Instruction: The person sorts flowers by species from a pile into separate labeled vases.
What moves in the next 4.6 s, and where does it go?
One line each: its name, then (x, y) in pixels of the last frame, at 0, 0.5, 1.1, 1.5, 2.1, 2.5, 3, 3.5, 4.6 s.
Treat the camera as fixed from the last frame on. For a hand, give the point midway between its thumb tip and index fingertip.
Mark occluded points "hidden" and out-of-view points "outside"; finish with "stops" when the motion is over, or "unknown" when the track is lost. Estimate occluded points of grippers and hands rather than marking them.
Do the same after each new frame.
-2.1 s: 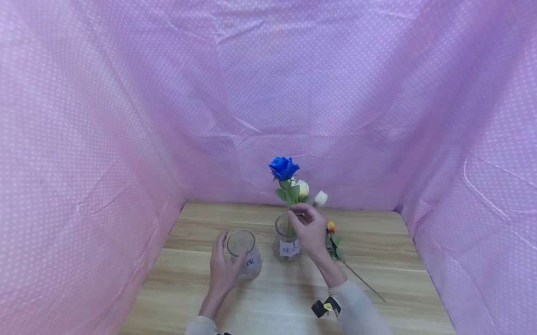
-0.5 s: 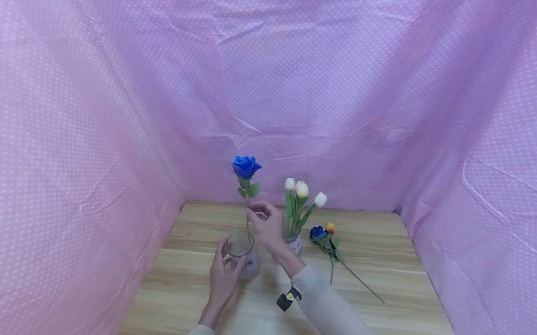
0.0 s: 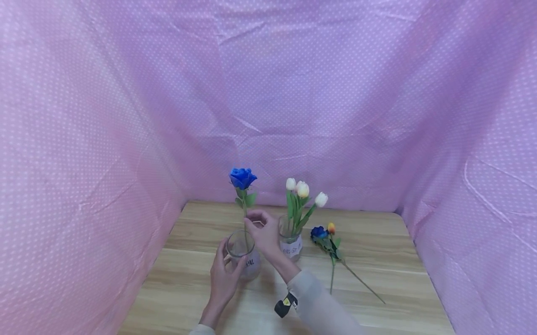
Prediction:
bright blue rose: (243, 195) (242, 203) (243, 208) (242, 210) (229, 227) stops
right hand: (242, 219) (241, 226) (242, 230) (243, 232) (242, 234) (242, 234) (245, 236) (251, 243) (295, 253)

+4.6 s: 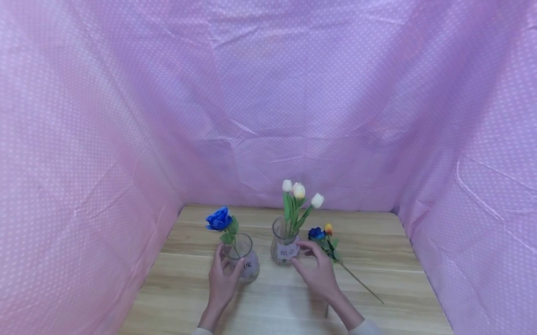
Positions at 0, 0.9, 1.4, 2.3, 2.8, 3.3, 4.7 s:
right hand: (293, 254) (330, 256) (338, 260) (344, 269) (343, 272) (342, 275) (339, 277)

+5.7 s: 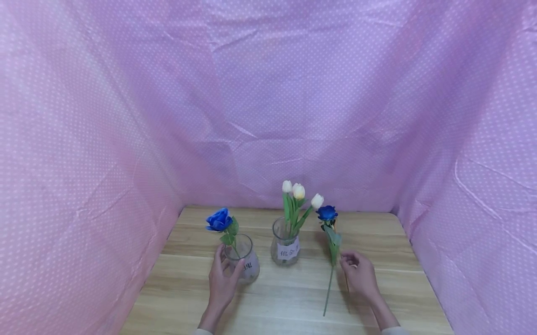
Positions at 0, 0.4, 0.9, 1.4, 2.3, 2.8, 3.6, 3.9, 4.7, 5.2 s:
dark blue rose: (331, 232) (335, 221) (340, 207) (334, 199) (307, 190) (296, 186) (274, 180) (265, 180) (254, 177) (248, 187)
right hand: (342, 261) (341, 252) (344, 242) (336, 235) (309, 227) (298, 222) (276, 214) (268, 213) (251, 209) (245, 217)

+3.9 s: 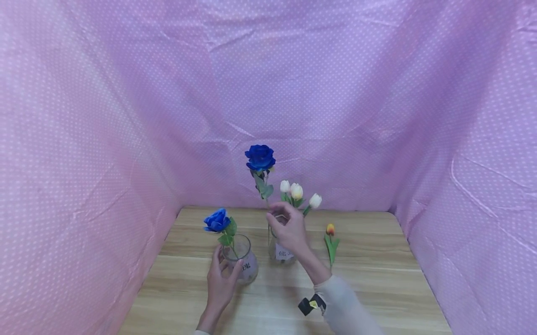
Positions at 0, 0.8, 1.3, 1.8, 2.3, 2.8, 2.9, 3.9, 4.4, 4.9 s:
dark blue rose: (263, 180) (251, 177) (245, 187) (241, 198) (239, 208) (235, 215) (236, 217) (236, 222) stops
right hand: (265, 213) (249, 209) (243, 217) (241, 228) (241, 237) (241, 242) (241, 242) (245, 247) (254, 250) (273, 251)

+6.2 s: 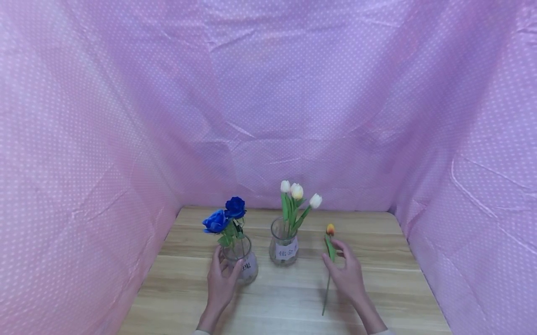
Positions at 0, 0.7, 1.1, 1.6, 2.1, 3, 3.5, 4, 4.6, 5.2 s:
orange-yellow tulip: (331, 250) (331, 250) (331, 250) (331, 250) (331, 250) (325, 248) (326, 249) (324, 250) (328, 239) (333, 228)
right hand: (327, 250) (330, 261) (330, 268) (329, 272) (332, 272) (335, 271) (334, 273) (328, 270) (332, 260) (334, 250)

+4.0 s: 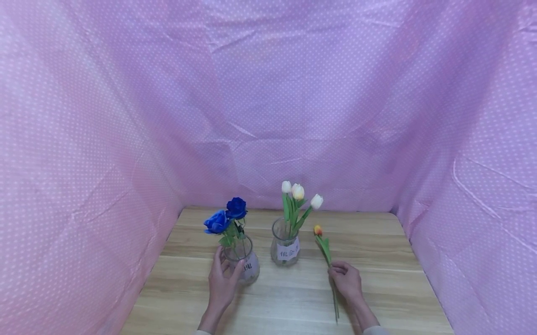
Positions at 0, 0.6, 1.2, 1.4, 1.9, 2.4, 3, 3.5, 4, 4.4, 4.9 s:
orange-yellow tulip: (326, 250) (329, 240) (334, 228) (334, 226) (335, 221) (335, 214) (327, 204) (315, 195) (303, 183) (296, 176) (287, 180)
left hand: (228, 254) (228, 254) (228, 254) (228, 254) (222, 253) (230, 252) (257, 253) (271, 248) (277, 238) (276, 234) (276, 233)
right hand: (330, 271) (333, 260) (335, 250) (335, 249) (335, 246) (334, 242) (327, 231) (314, 223) (300, 210) (292, 202) (286, 204)

